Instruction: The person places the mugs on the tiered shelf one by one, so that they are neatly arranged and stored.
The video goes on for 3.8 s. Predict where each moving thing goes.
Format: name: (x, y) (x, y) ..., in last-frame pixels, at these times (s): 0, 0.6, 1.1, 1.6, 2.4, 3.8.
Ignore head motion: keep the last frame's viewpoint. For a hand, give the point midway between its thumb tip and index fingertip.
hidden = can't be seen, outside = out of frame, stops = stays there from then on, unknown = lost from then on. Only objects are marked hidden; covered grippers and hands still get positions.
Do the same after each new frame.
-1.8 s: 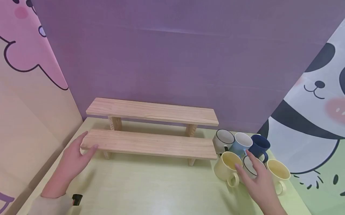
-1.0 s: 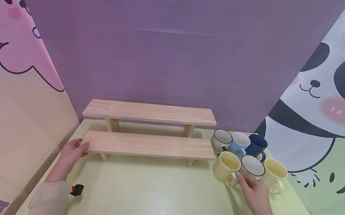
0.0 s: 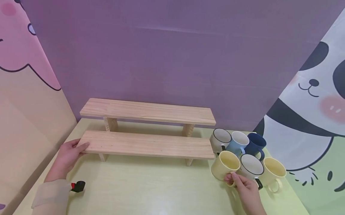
pale yellow mug: (226, 165) (230, 154) (201, 137) (175, 126) (120, 99) (111, 95)
right hand: (234, 171) (237, 163) (210, 148) (184, 135) (125, 106) (113, 101)

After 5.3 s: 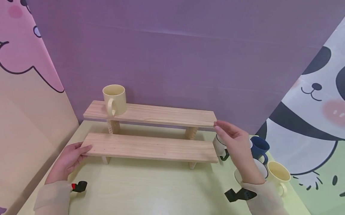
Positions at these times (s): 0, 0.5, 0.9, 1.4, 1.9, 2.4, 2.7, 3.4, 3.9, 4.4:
white mug with black rim and handle: (253, 173) (253, 173) (253, 173) (253, 173) (253, 173) (251, 173) (251, 173) (248, 166) (243, 155) (218, 139)
right hand: (221, 124) (247, 141) (261, 152) (272, 172) (265, 178) (259, 180) (255, 180) (252, 174) (248, 166) (227, 150)

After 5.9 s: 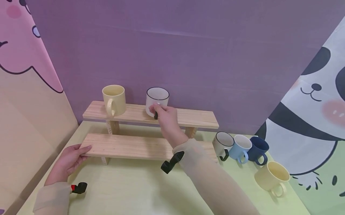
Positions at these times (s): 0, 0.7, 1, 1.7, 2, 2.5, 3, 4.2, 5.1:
right hand: (159, 106) (157, 107) (157, 109) (188, 111) (208, 115) (236, 127) (260, 143) (287, 180) (278, 182)

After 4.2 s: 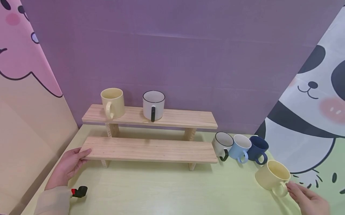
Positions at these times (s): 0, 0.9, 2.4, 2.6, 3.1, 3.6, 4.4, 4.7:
pale yellow mug: (273, 176) (272, 175) (270, 172) (269, 168) (261, 155) (240, 140) (207, 113) (198, 108)
right hand: (287, 179) (279, 181) (274, 176) (273, 173) (266, 164) (247, 148) (212, 117) (203, 111)

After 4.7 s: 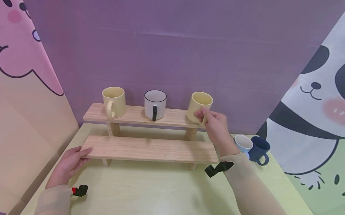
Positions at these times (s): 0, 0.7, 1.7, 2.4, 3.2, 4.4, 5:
pale yellow mug: (199, 107) (193, 108) stops
white mug with black rim and handle: (225, 145) (225, 145) (225, 145) (225, 145) (226, 145) (230, 140) (237, 139)
right hand: (205, 110) (197, 111) (223, 122) (237, 142) (228, 149) (231, 144) (235, 144)

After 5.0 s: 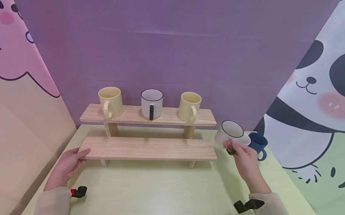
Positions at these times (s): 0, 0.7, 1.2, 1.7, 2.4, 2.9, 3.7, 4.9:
white mug with black rim and handle: (229, 134) (218, 139) (195, 140) (165, 141) (120, 138) (109, 137) stops
right hand: (233, 140) (221, 146) (200, 149) (169, 151) (119, 148) (106, 147) (103, 146) (129, 146)

